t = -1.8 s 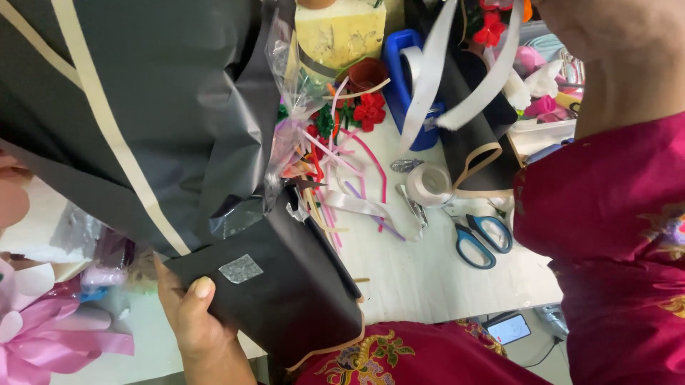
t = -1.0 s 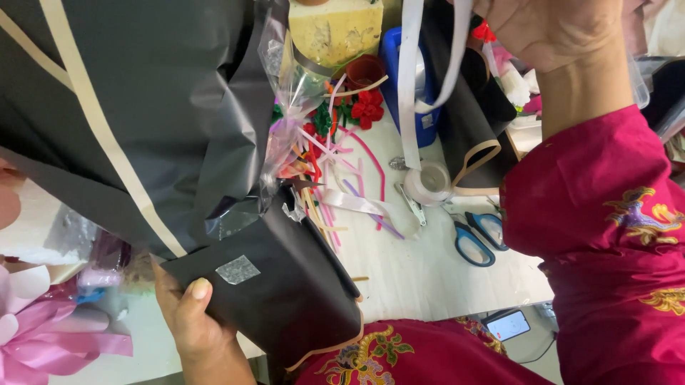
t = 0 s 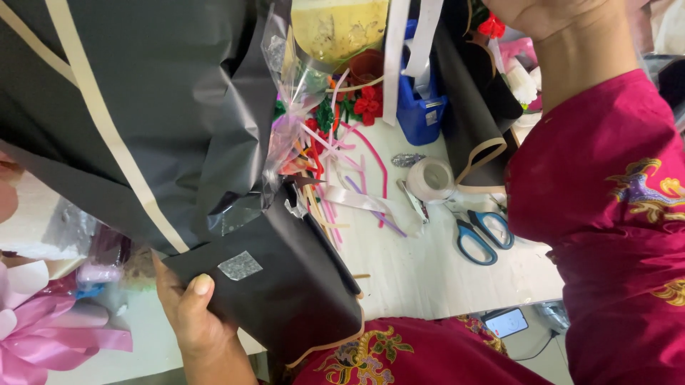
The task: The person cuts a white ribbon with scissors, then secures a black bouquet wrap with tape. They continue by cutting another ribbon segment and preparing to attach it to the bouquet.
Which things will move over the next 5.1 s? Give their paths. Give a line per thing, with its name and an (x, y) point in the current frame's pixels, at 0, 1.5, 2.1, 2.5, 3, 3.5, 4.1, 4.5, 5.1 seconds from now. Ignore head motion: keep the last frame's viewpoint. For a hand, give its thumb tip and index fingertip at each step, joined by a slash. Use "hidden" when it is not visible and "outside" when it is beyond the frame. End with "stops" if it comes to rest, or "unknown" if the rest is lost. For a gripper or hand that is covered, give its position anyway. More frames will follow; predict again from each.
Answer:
black paper-wrapped bouquet: (187, 158) (193, 165) (186, 163) (178, 161) (203, 160) (302, 159) (328, 170) (343, 170) (343, 170)
white satin ribbon: hidden (352, 154) (354, 152) (346, 148) (408, 158) (449, 163) (455, 167) (450, 159) (426, 173)
left hand: (205, 277)/(176, 215) (206, 277)/(176, 218) (205, 277)/(174, 219) (201, 278)/(173, 219) (221, 271)/(185, 211) (291, 225)/(257, 186) (316, 214)/(261, 183) (360, 224)/(320, 186) (392, 219)/(393, 217)

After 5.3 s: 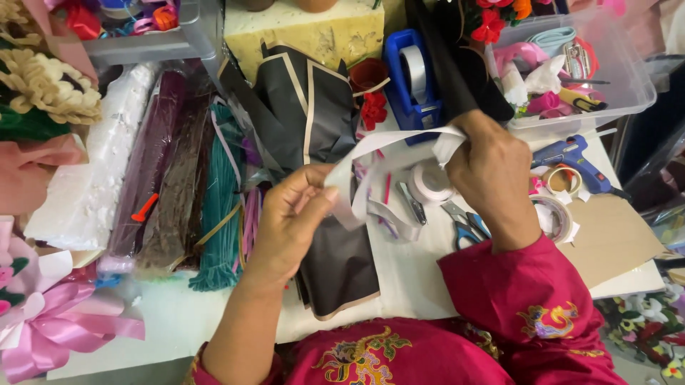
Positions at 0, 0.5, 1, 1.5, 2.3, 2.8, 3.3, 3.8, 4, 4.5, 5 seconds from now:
white satin ribbon: (369, 155) (383, 188) (380, 184) (408, 190) (405, 203) (397, 202) (365, 204) (375, 205) (378, 204) (368, 187) (379, 199)
left hand: (340, 189)/(343, 193) (370, 188)/(377, 188) (345, 180)/(358, 158) (390, 209)/(397, 191) (401, 215)/(402, 210) (390, 224)/(394, 207) (363, 219)/(366, 214) (373, 216)/(372, 212) (376, 214)/(374, 209) (372, 201)/(368, 201) (377, 212)/(375, 206)
right hand: (469, 145)/(449, 129) (424, 170)/(385, 147) (432, 161)/(421, 176) (455, 127)/(454, 159) (424, 148)/(428, 172) (403, 137)/(405, 161) (407, 199)/(409, 188) (401, 185)/(401, 189) (391, 181)/(390, 186) (385, 170)/(384, 177) (394, 178)/(392, 182)

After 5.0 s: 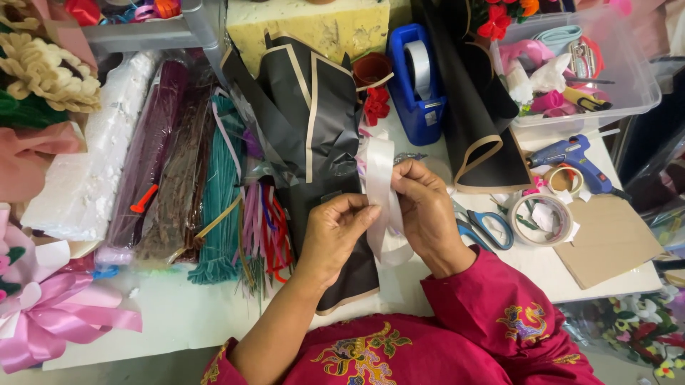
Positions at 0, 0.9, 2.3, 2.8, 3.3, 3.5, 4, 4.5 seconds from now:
white satin ribbon: (381, 195) (377, 190) (374, 196) (396, 194) (449, 193) (464, 196) (480, 206) (486, 208)
blue and black scissors: (477, 226) (477, 226) (473, 231) (505, 269) (557, 276) stops
left hand: (378, 207)/(377, 202) (380, 204)/(379, 202) (365, 201)/(365, 202) (389, 201)/(389, 194) (438, 201)/(439, 194) (454, 206)/(454, 200) (466, 215)/(466, 211) (472, 216)/(473, 213)
right hand: (396, 174)/(394, 177) (398, 187)/(396, 194) (482, 254)/(492, 250) (529, 302)/(517, 296) (557, 307)/(547, 305) (562, 307)/(549, 309) (558, 298)/(552, 312) (560, 299)/(555, 315)

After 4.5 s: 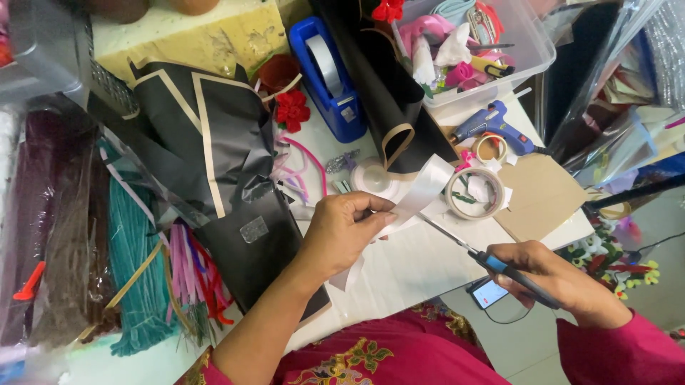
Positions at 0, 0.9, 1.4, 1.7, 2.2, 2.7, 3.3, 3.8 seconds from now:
white satin ribbon: (407, 204) (406, 204) (415, 213) (416, 212) (414, 212) (406, 215) (323, 196) (362, 240)
blue and black scissors: (487, 260) (490, 258) (489, 261) (486, 259) (486, 259) (489, 259) (470, 258) (441, 264)
left hand: (394, 217)/(396, 211) (395, 217)/(398, 211) (400, 224)/(405, 219) (402, 225)/(406, 219) (398, 224)/(403, 219) (396, 229)/(400, 219) (316, 204)/(307, 200) (377, 228)/(374, 227)
right hand: (495, 278)/(497, 292) (499, 276)/(506, 292) (500, 280)/(498, 293) (494, 278)/(498, 291) (492, 277)/(500, 289) (497, 277)/(504, 290) (484, 277)/(479, 288) (445, 286)/(455, 291)

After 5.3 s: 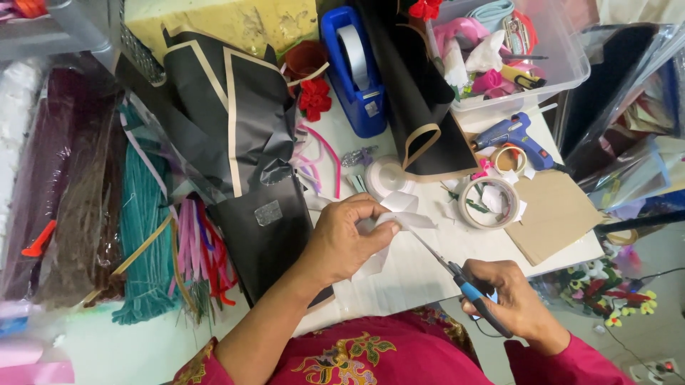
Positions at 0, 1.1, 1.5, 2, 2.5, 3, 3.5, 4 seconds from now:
white satin ribbon: (391, 226) (393, 227) (395, 227) (398, 230) (400, 231) (405, 234) stops
blue and black scissors: (460, 279) (452, 277) stops
left hand: (396, 224)/(397, 226) (399, 228)/(398, 228) (400, 230)/(400, 228) (402, 234)/(401, 234) (405, 234)/(404, 234) (410, 239)/(409, 237) (413, 240)/(414, 237) (409, 237)/(407, 239)
right hand: (456, 300)/(477, 302) (445, 298)/(473, 294) (446, 297)/(478, 291) (442, 293)/(473, 289) stops

